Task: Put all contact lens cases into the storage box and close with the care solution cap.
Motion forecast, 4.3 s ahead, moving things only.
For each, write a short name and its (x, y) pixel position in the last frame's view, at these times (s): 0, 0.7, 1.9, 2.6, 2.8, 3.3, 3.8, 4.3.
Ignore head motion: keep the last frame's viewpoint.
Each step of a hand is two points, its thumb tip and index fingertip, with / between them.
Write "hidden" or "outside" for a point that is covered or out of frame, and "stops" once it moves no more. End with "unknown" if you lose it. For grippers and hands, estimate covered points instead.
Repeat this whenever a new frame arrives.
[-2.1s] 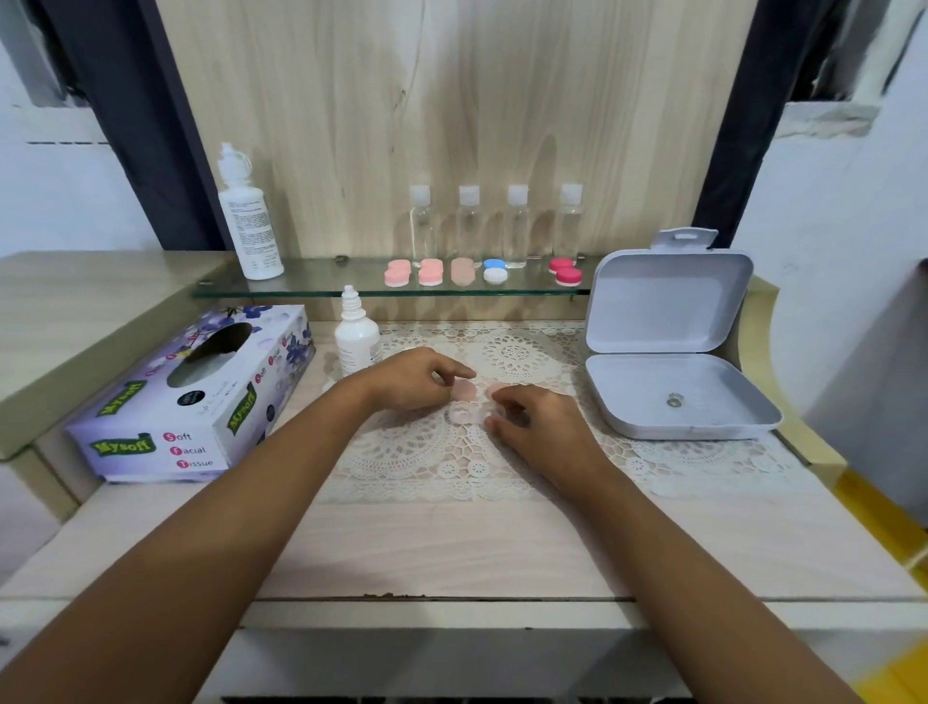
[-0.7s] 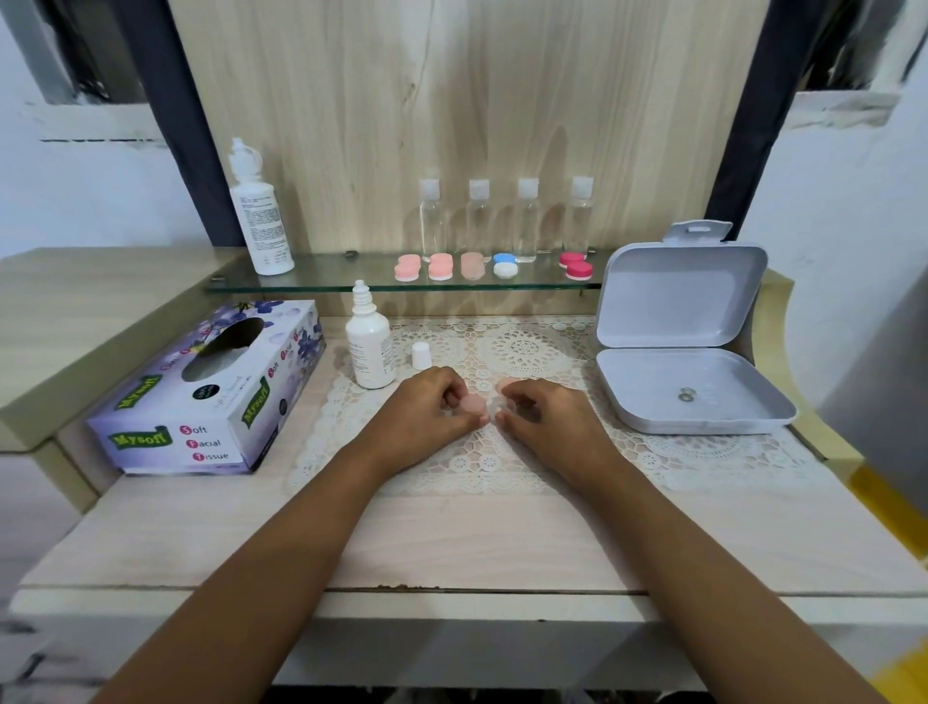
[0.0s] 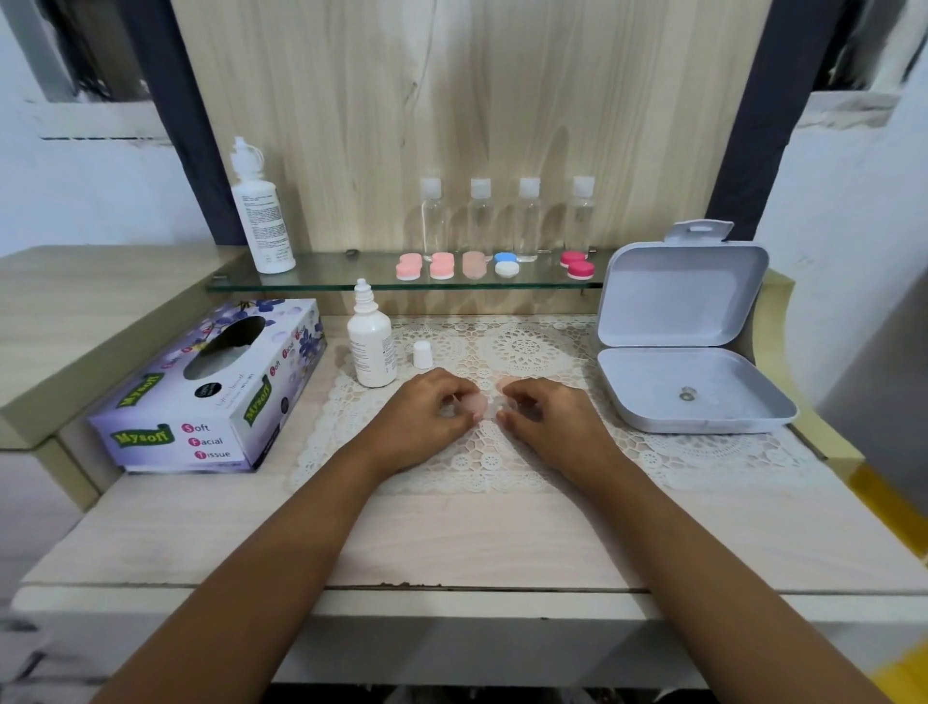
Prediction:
pale pink lens case cap: (506, 382) (506, 382) (506, 382) (508, 385) (507, 386) (508, 398) stops
right hand: (499, 407)/(501, 380) (497, 407)/(500, 380) (499, 406)/(499, 383) (528, 382)/(506, 363) (506, 385)/(518, 389) (500, 402)/(498, 378) (496, 406)/(506, 394) (504, 404)/(494, 380)

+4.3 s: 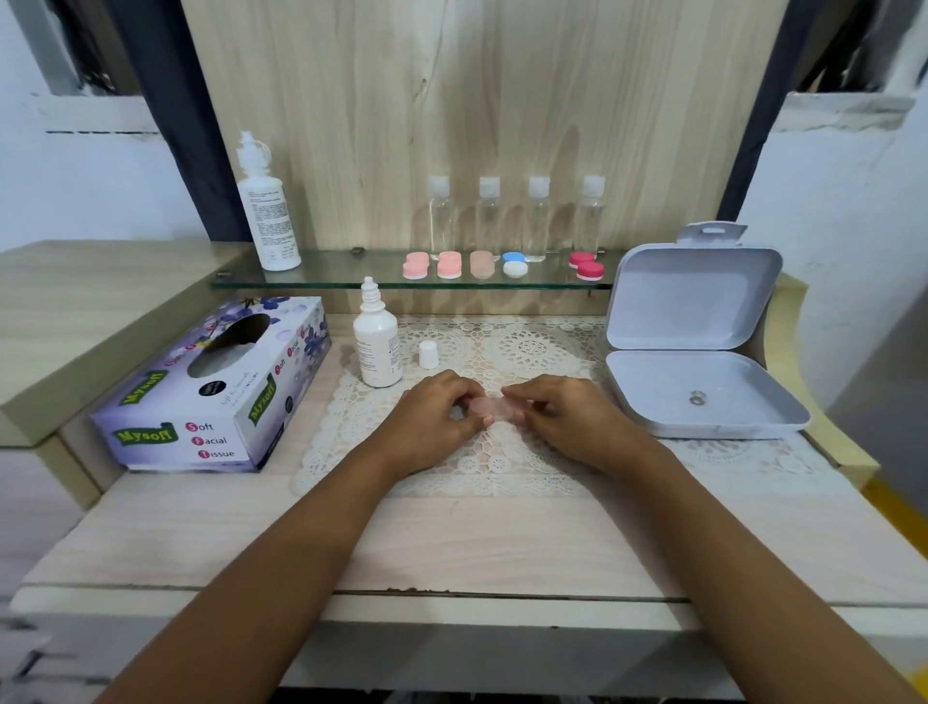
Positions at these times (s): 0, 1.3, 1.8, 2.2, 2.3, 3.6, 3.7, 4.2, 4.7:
translucent contact lens case: (497, 409) (497, 410) (536, 322) (551, 266) stops
pale pink lens case cap: (481, 405) (482, 406) (528, 310) (548, 260) stops
pale pink lens case cap: (513, 406) (512, 406) (542, 328) (553, 268) stops
white contact lens case base: (589, 277) (589, 277) (589, 277) hidden hidden hidden (578, 260) (503, 397) (497, 412)
hot pink lens case cap: (583, 258) (583, 258) (583, 258) (583, 258) (583, 258) (581, 252) (570, 248) (488, 386) (480, 407)
hot pink lens case cap: (590, 269) (590, 269) (590, 269) hidden hidden hidden (581, 256) (517, 395) (514, 408)
left hand: (492, 414)/(487, 393) (492, 415)/(487, 397) (479, 401)/(469, 374) (478, 403)/(470, 374) (478, 403)/(470, 375) (480, 402)/(472, 376) (479, 402)/(471, 376) (484, 391)/(479, 355) (491, 407)/(492, 387)
right hand: (511, 406)/(502, 382) (503, 409)/(504, 390) (534, 324)/(544, 333) (557, 268)/(571, 276) (554, 264)/(566, 273) (595, 264)/(604, 261) (579, 258)/(594, 260) (513, 395)/(511, 381) (499, 416)/(501, 404)

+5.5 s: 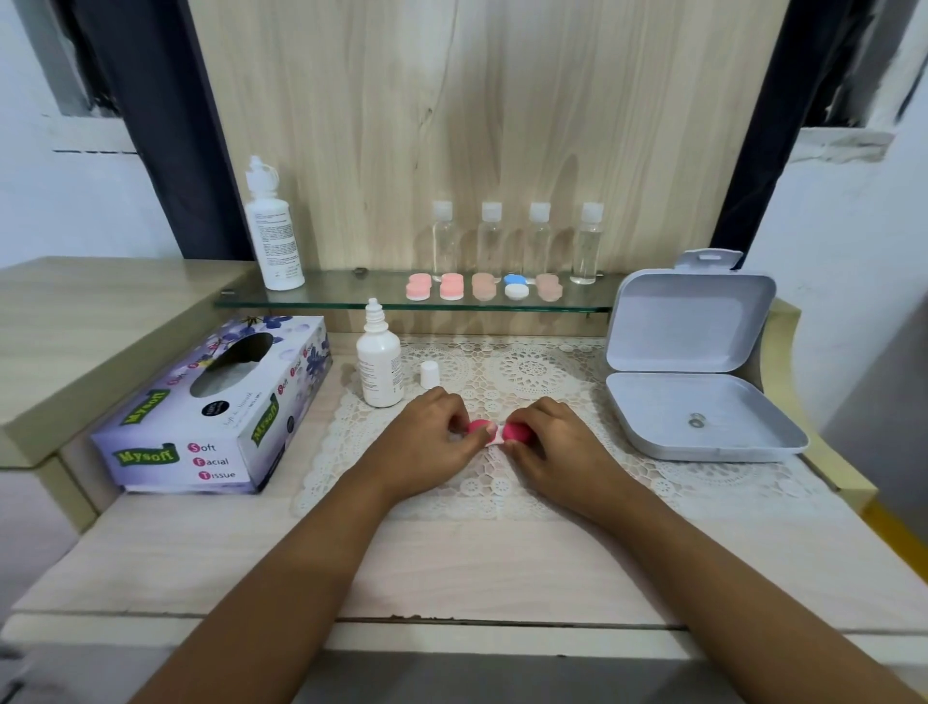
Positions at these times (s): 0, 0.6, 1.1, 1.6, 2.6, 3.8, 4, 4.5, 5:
hot pink lens case cap: (478, 425) (481, 429) (476, 406) stops
hot pink lens case cap: (516, 433) (517, 432) (516, 432) (517, 432) (515, 431) (516, 434) (515, 434) (516, 435) (519, 407)
left hand: (493, 422)/(465, 431) (496, 438)/(493, 410) (495, 402)/(475, 408) (484, 402)/(485, 380) (497, 440)/(489, 425) stops
right hand: (499, 439)/(503, 429) (503, 439)/(503, 424) (503, 440)/(502, 420) (504, 438)/(501, 420) (495, 439)/(509, 426) (503, 435)/(501, 408) (511, 434)/(499, 413) (513, 444)/(499, 403) (513, 413)/(517, 400)

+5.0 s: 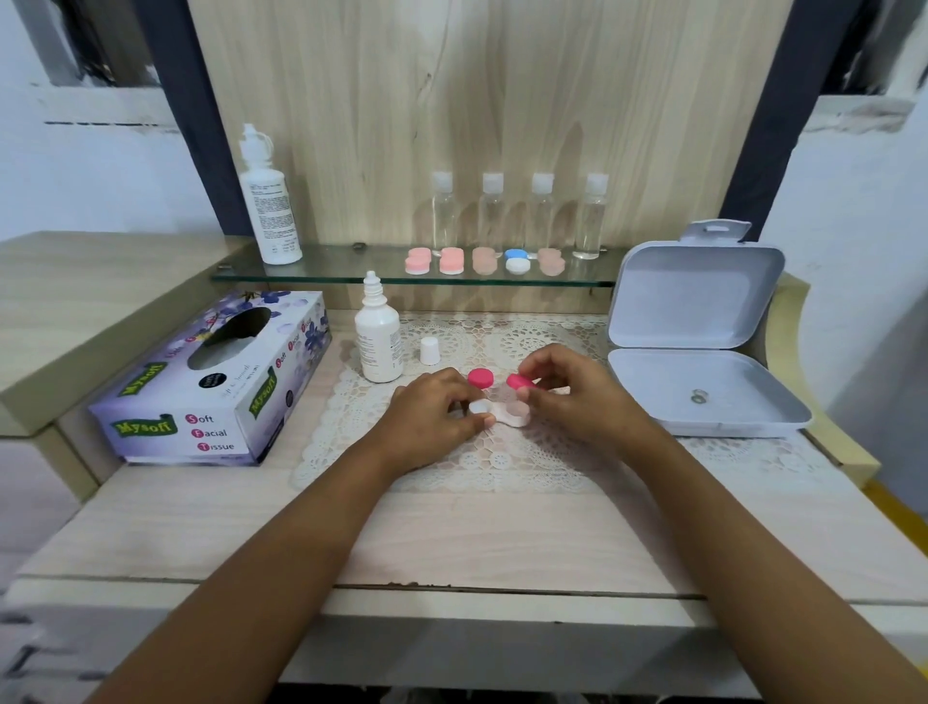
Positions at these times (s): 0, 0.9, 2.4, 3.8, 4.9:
left hand: (495, 416)/(487, 400) (499, 416)/(490, 394) (491, 406)/(468, 378) (326, 258)/(336, 246) (241, 324)/(250, 334)
right hand: (513, 388)/(517, 375) (503, 419)/(503, 396) (747, 393)/(688, 370) (518, 415)/(518, 397) (519, 417)/(518, 397)

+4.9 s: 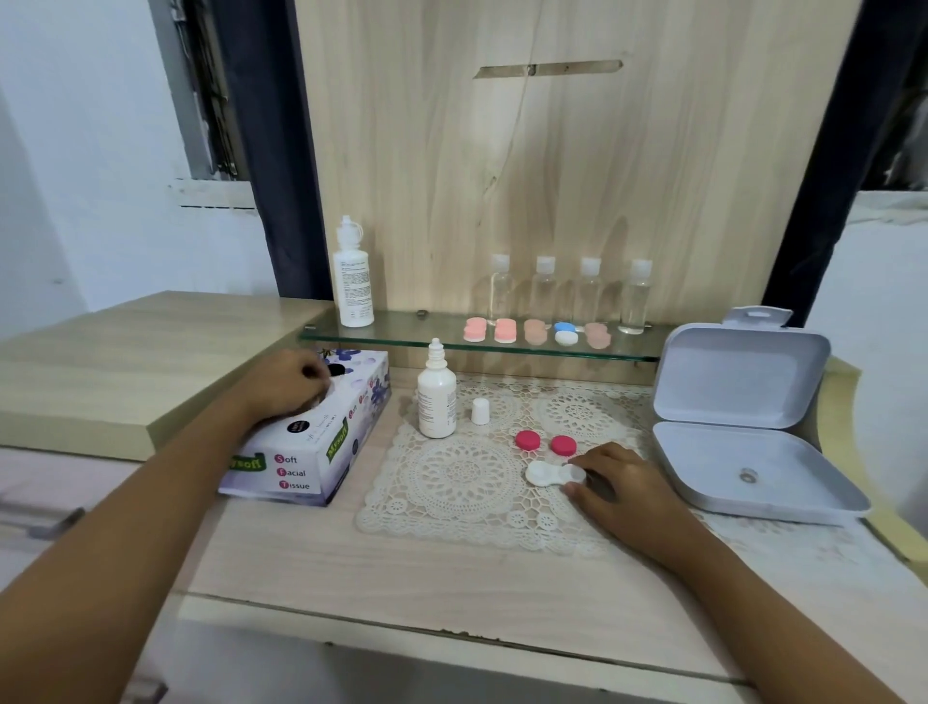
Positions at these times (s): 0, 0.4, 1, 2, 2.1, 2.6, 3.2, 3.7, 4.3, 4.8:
white facial tissue: hidden (326, 371) (391, 387) (539, 474) (530, 471) (540, 476) (534, 485) (528, 480) (534, 477) (526, 461)
left hand: (321, 377)/(326, 386) (323, 330)/(331, 337) (408, 303)/(426, 312) (551, 470)/(554, 465) (546, 470)/(555, 450) (538, 473)/(551, 464) (538, 475)/(547, 468) (540, 471)/(548, 466) (540, 472)/(546, 463) (537, 439)/(528, 425)
right hand: (565, 481)/(564, 462) (564, 480)/(565, 461) (563, 481)/(563, 462) (562, 479)/(563, 460) (564, 479)/(563, 460) (564, 480)/(566, 464) (566, 483)/(564, 471) (566, 484)/(562, 473) (566, 483)/(564, 465) (564, 468)/(561, 436)

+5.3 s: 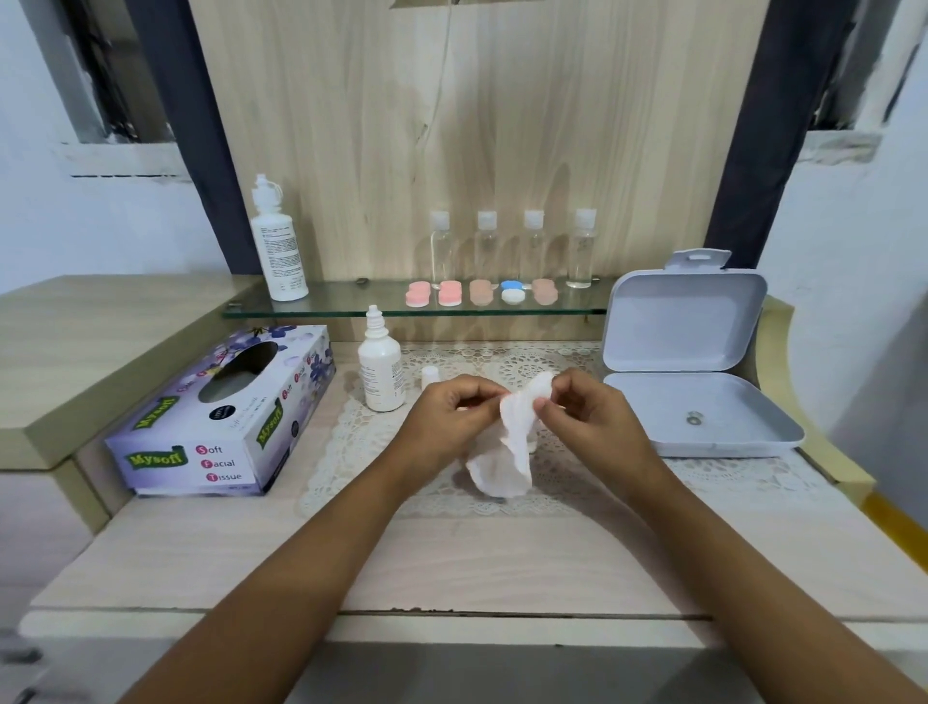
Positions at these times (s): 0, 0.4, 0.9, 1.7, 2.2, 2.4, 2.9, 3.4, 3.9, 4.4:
white facial tissue: (509, 438) (544, 467) (529, 469) (528, 469) (531, 470) (526, 468) (532, 462) (530, 441) (561, 411) (538, 407)
left hand: (506, 397)/(515, 398) (510, 440)/(501, 415) (503, 439)/(502, 421) (504, 442)/(503, 424) (503, 441)/(503, 423) (503, 440)/(502, 423) (506, 438)/(506, 421) (503, 404)/(517, 412) (516, 439)/(526, 403) (516, 435)/(525, 404)
right hand: (533, 402)/(545, 410) (530, 428)/(530, 427) (513, 454)/(508, 443) (523, 445)/(510, 435) (529, 445)/(509, 437) (521, 443)/(511, 426) (532, 435)/(516, 428) (527, 414)/(524, 398) (581, 380)/(572, 366) (548, 406)/(532, 383)

